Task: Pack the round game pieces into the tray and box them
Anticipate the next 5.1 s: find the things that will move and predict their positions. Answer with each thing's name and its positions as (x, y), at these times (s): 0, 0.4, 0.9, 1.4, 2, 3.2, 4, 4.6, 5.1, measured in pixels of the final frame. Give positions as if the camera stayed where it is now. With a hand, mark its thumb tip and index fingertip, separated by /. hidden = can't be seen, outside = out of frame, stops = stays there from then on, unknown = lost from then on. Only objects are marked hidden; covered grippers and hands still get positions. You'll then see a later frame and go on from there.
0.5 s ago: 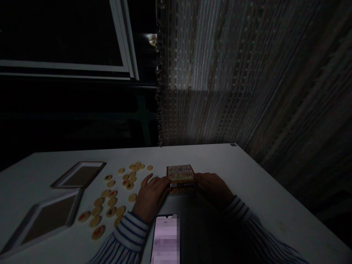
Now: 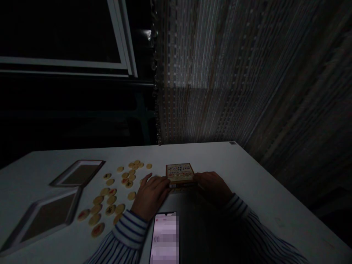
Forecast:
right hand: (196, 185)/(194, 179) (196, 185)/(193, 179) (197, 186)/(193, 180) (197, 186)/(193, 181) (196, 187)/(194, 184) (196, 188)/(192, 185) stops

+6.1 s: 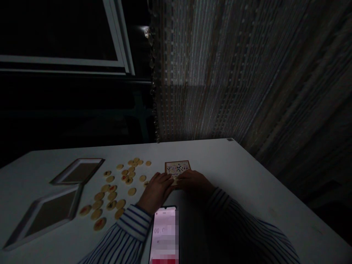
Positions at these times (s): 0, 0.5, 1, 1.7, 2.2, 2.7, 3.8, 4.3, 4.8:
left hand: (174, 188)/(176, 181) (173, 188)/(175, 181) (174, 181)/(175, 177) (174, 178)/(173, 168) (178, 175)/(177, 165) (172, 175)/(172, 174) (170, 166)/(173, 168) unknown
right hand: (180, 187)/(178, 185) (191, 186)/(188, 184) (183, 184)/(181, 176) (179, 171)/(173, 164) (186, 174)/(181, 167) (189, 182)/(183, 173) (189, 172)/(186, 172) stops

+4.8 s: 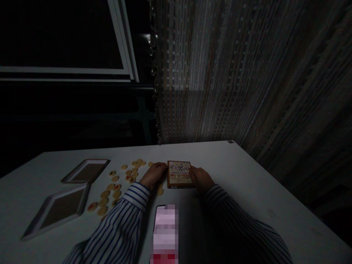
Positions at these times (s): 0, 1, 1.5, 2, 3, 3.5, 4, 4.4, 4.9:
left hand: (170, 166)/(170, 168) (173, 170)/(172, 168) (172, 171)/(172, 167) (172, 171)/(173, 167) (170, 179)/(165, 167) (163, 214)/(163, 178) (168, 183)/(161, 169) (172, 176)/(175, 172) (171, 177)/(171, 174)

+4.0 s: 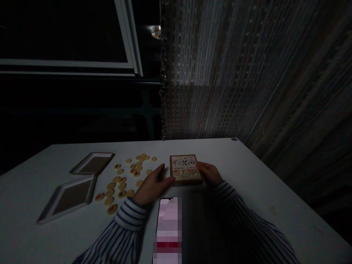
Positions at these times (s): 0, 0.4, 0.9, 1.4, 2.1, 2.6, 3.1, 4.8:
printed cardboard Chinese chess box: (185, 169) (185, 168) (184, 169) (183, 169) (184, 166) (183, 162) (189, 160) (219, 155)
left hand: (172, 178)/(165, 164) (176, 171)/(178, 167) (175, 172)/(175, 169) (175, 164)/(176, 165) (174, 160)/(175, 164) (175, 157)/(177, 158) (180, 155)/(182, 157) (212, 151)/(210, 155)
right hand: (196, 165)/(192, 164) (196, 165)/(192, 163) (195, 165)/(191, 163) (195, 164)/(191, 163) (192, 155)/(190, 161) (195, 162)/(192, 161) (201, 156)/(197, 159) (228, 153)/(227, 153)

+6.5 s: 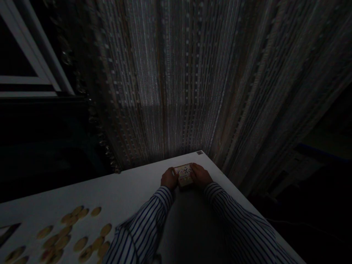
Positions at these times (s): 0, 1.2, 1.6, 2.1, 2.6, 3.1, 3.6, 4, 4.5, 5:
left hand: (177, 175)/(174, 169) (182, 191)/(181, 175) (182, 190)/(181, 174) (183, 190)/(182, 174) (184, 187)/(182, 174) (183, 188)/(181, 175) (184, 186)/(184, 179) (184, 188)/(184, 180) (184, 187)/(184, 180) (181, 189)/(183, 179)
right hand: (192, 172)/(190, 165) (195, 187)/(191, 175) (195, 185)/(191, 174) (195, 184)/(191, 174) (184, 173)/(179, 166) (194, 174)/(191, 167) (196, 181)/(191, 174) (199, 184)/(193, 175) stops

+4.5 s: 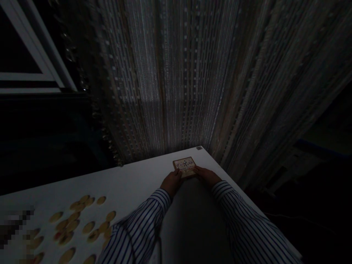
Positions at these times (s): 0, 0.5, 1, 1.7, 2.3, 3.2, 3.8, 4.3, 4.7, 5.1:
left hand: (183, 180)/(183, 173) (180, 181)/(182, 172) (175, 186)/(178, 173) (152, 183)/(154, 176) (107, 212)/(115, 201) (82, 255)/(91, 239) (76, 257)/(85, 241) outside/(75, 257) outside outside
right hand: (197, 177)/(191, 169) (197, 177)/(192, 169) (197, 178)/(192, 168) (182, 184)/(176, 178) (154, 204)/(147, 196) (120, 231)/(115, 225) (116, 241)/(111, 233) (118, 237)/(114, 233) (113, 232)/(112, 227) (86, 246)/(86, 242)

